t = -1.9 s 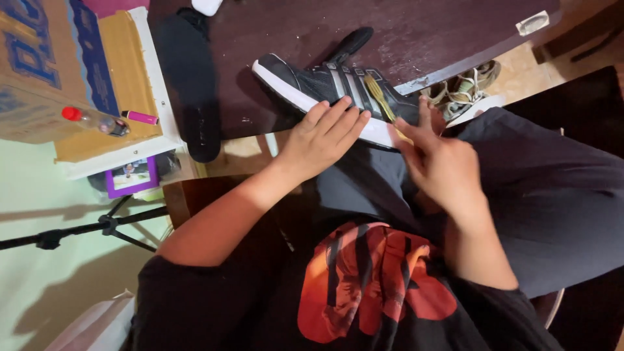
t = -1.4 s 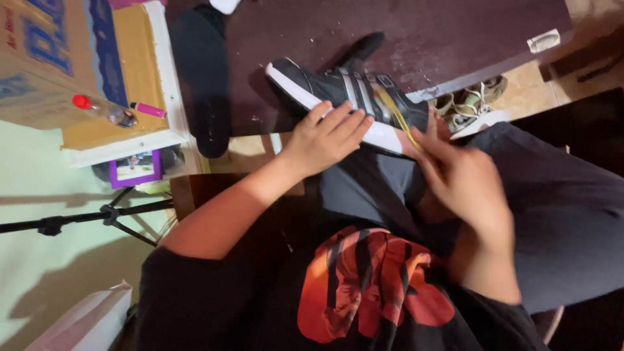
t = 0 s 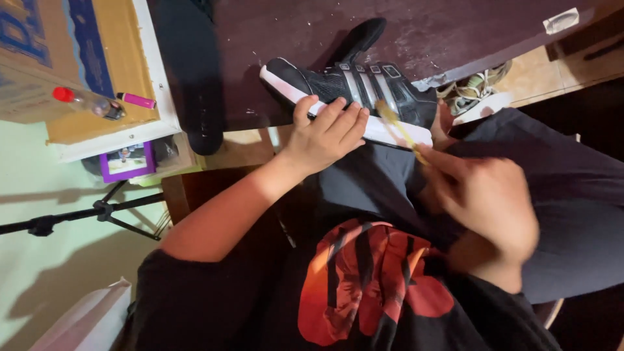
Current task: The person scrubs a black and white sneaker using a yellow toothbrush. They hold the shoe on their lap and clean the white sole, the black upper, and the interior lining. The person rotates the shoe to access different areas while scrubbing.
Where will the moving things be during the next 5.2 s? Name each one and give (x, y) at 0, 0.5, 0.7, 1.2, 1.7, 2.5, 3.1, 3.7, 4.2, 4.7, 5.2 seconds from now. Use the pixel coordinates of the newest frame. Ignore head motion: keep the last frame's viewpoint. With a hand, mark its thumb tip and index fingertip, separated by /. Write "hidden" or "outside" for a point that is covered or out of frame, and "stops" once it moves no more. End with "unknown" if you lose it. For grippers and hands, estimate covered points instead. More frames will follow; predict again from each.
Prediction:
black and white sneaker: (353, 96) (354, 105) (349, 102) (332, 84) (329, 84) (350, 86) (348, 85) (349, 84) (350, 83) (352, 87) (332, 65)
yellow toothbrush: (403, 134) (417, 142) (384, 107) (363, 84) (382, 106) (389, 96) (402, 132) (385, 88) (430, 76) (549, 83) (477, 9)
left hand: (368, 129)/(364, 113) (359, 122)/(364, 125) (360, 124)/(361, 125) (344, 103)/(347, 104) (338, 100)/(341, 109) (359, 110)/(356, 108) (349, 104)/(353, 109) (355, 114)/(354, 103) (352, 122)/(353, 98) (350, 123)/(354, 100) (340, 100)/(347, 75)
right hand: (425, 163)/(417, 145) (439, 176)/(430, 154) (404, 148)/(400, 129) (383, 133)/(376, 110) (407, 147)/(399, 125) (407, 140)/(403, 120) (425, 161)/(414, 133) (403, 123)/(399, 102) (455, 134)/(465, 93) (544, 144)/(582, 81) (519, 39)/(502, 7)

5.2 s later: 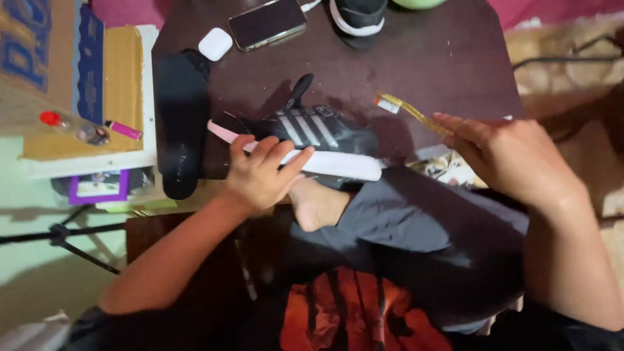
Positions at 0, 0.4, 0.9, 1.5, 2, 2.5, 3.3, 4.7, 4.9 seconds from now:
black and white sneaker: (297, 138) (308, 110) (303, 116) (294, 121) (300, 133) (310, 128) (313, 127) (312, 120) (312, 120)
yellow toothbrush: (416, 115) (390, 109) (391, 134) (386, 146) (398, 152) (392, 156) (373, 138) (372, 150) (374, 158)
left hand: (302, 168)/(308, 150) (305, 135)/(314, 123) (307, 134)/(312, 127) (312, 157)/(321, 141) (322, 168)/(331, 158) (318, 165)/(321, 157) (325, 185)/(327, 159) (330, 212)/(337, 155) (331, 211)/(336, 156)
right hand: (447, 145)/(436, 117) (425, 121)/(412, 112) (408, 132)/(417, 136) (401, 145)/(408, 148) (416, 141)/(417, 136) (381, 121)/(408, 126) (375, 116)/(381, 126) (371, 120)/(390, 136) (363, 126)/(382, 138)

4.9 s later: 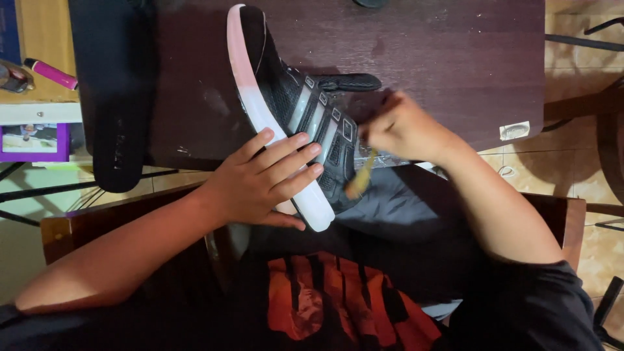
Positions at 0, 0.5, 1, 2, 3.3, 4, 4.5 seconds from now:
yellow toothbrush: (369, 164) (374, 157) (373, 158) (371, 151) (404, 133) (388, 125) (394, 115)
left hand: (310, 234)/(323, 169) (308, 230)/(322, 168) (307, 230)/(321, 168) (307, 228)/(321, 167) (302, 236)/(312, 167) (304, 217)/(315, 160) (306, 218)/(315, 161)
right hand: (360, 123)/(380, 140) (372, 116)/(397, 132) (370, 117)/(390, 130) (367, 116)/(389, 133) (432, 139)/(413, 135) (430, 144)/(412, 136) (433, 137)/(414, 127)

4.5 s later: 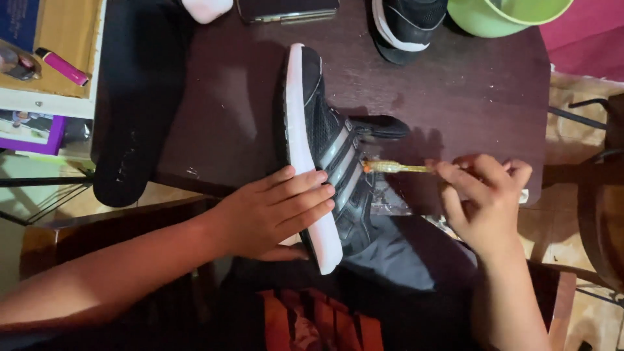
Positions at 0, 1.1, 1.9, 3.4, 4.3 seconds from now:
yellow toothbrush: (409, 169) (392, 209) (405, 197) (392, 231) (396, 242)
left hand: (312, 260)/(331, 203) (312, 266)/(330, 204) (311, 266)/(329, 206) (315, 271)/(330, 226) (327, 264)/(332, 224)
right hand: (446, 196)/(429, 184) (436, 207)/(418, 195) (436, 204)/(422, 197) (432, 225)/(416, 219) (418, 234)/(406, 236)

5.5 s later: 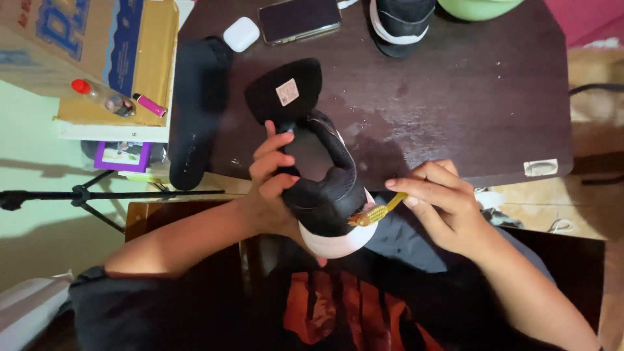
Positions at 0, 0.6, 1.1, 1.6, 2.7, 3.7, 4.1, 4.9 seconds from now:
black and white sneaker: (314, 168) (311, 167) (317, 144) (325, 143) (321, 138) (335, 143) (342, 143) (342, 147)
yellow toothbrush: (390, 206) (413, 204) (385, 223) (373, 226) (382, 225) (385, 194) (384, 195) (390, 181)
left hand: (320, 243)/(295, 178) (321, 240)/(322, 211) (334, 205)/(338, 197) (341, 207)/(340, 194) (342, 202)/(335, 193) (315, 234)/(318, 195) (322, 235)/(319, 194) (319, 239)/(324, 191)
right hand: (409, 200)/(387, 185) (429, 194)/(427, 189) (398, 213)/(401, 201) (394, 219)/(396, 206) (400, 228)/(410, 218) (390, 191)/(389, 186) (393, 192)/(390, 185) (401, 179)/(397, 174)

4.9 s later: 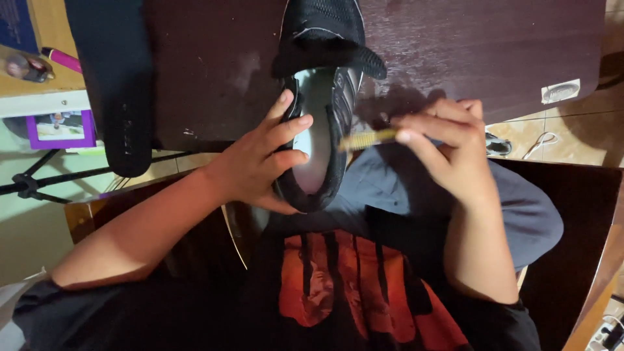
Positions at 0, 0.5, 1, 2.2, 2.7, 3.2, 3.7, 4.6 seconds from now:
black and white sneaker: (320, 98) (318, 94) (318, 93) (319, 90) (316, 77) (320, 59) stops
yellow toothbrush: (385, 136) (376, 149) (378, 131) (372, 140) (372, 151) (389, 102) (395, 122) (386, 151)
left hand: (306, 214)/(304, 160) (311, 216)/(303, 158) (310, 216)/(302, 159) (312, 210)/(310, 156) (312, 203)/(313, 148) (313, 183)/(312, 132) (318, 181)/(311, 132) (312, 184)/(315, 134)
right hand: (398, 132)/(393, 125) (388, 150)/(379, 144) (390, 152)/(380, 145) (396, 156)/(392, 142) (396, 143)/(398, 140) (405, 128)/(404, 121) (416, 122)/(408, 116) (411, 143)/(408, 142)

